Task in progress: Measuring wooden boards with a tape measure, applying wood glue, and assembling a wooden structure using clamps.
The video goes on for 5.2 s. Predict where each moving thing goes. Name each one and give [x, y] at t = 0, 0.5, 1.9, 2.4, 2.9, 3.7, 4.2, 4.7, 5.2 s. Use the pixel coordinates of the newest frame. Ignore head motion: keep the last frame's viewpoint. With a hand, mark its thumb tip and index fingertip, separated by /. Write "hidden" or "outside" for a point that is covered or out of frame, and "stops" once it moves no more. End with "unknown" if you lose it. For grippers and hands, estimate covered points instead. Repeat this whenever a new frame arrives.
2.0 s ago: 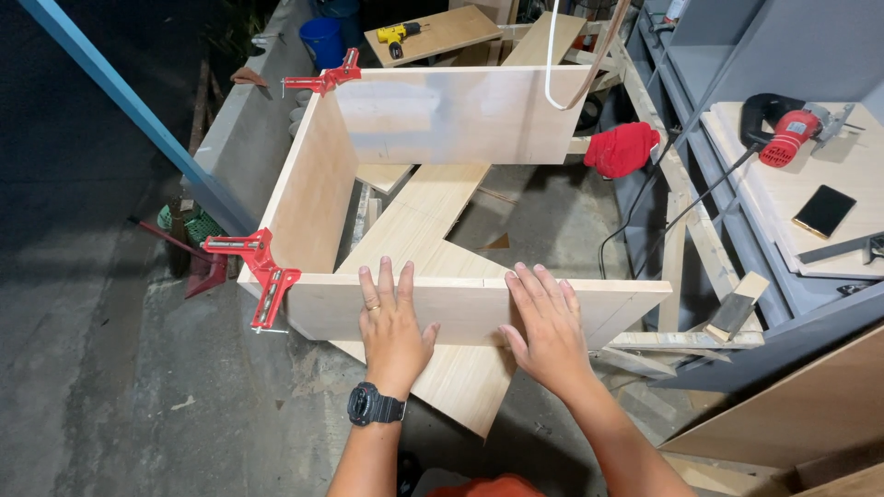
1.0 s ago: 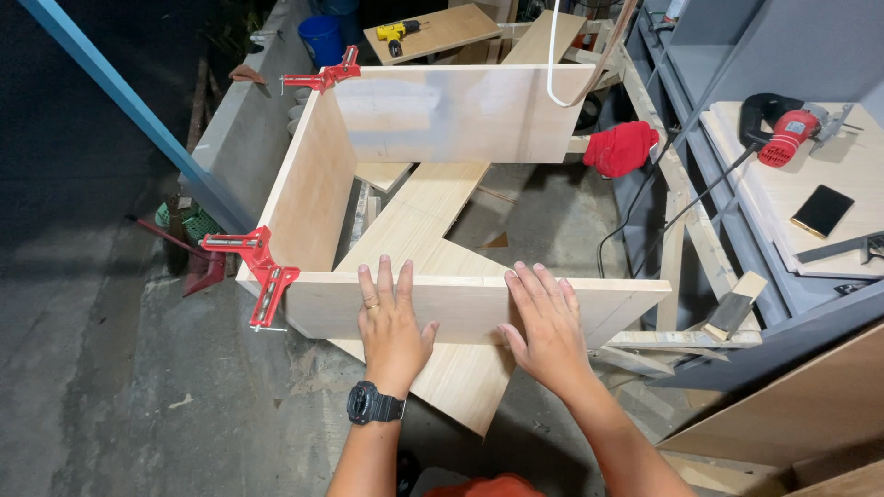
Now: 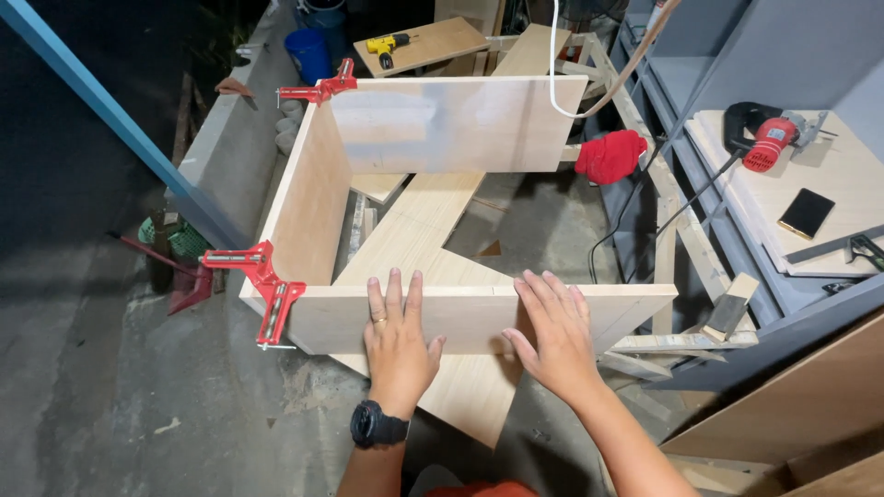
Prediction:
left hand: [440, 343]/[416, 274] [417, 342]/[409, 285] [390, 341]/[380, 275] stops
right hand: [507, 331]/[517, 282] [435, 312]/[445, 277] [412, 279]/[414, 275] stops

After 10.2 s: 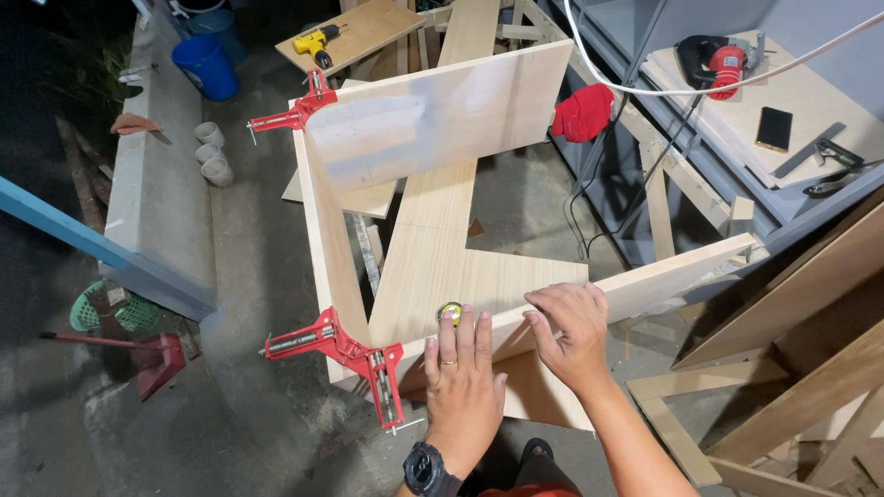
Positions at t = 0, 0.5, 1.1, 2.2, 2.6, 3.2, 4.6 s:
right hand: [530, 310]/[526, 303] [530, 309]/[526, 303] [530, 310]/[527, 304] [530, 310]/[526, 303] [531, 310]/[526, 304] [530, 310]/[527, 303] [457, 361]/[435, 335]

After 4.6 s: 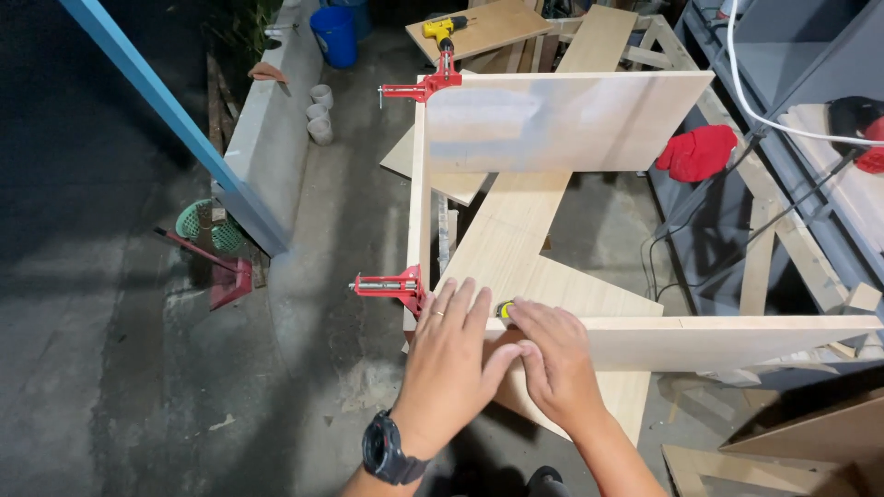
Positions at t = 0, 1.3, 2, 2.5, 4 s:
left hand: [516, 349]/[489, 296] [495, 356]/[478, 307] stops
right hand: [526, 342]/[510, 314] [526, 334]/[513, 334] [526, 335]/[514, 334] [524, 334]/[513, 334] [578, 334]/[573, 324]

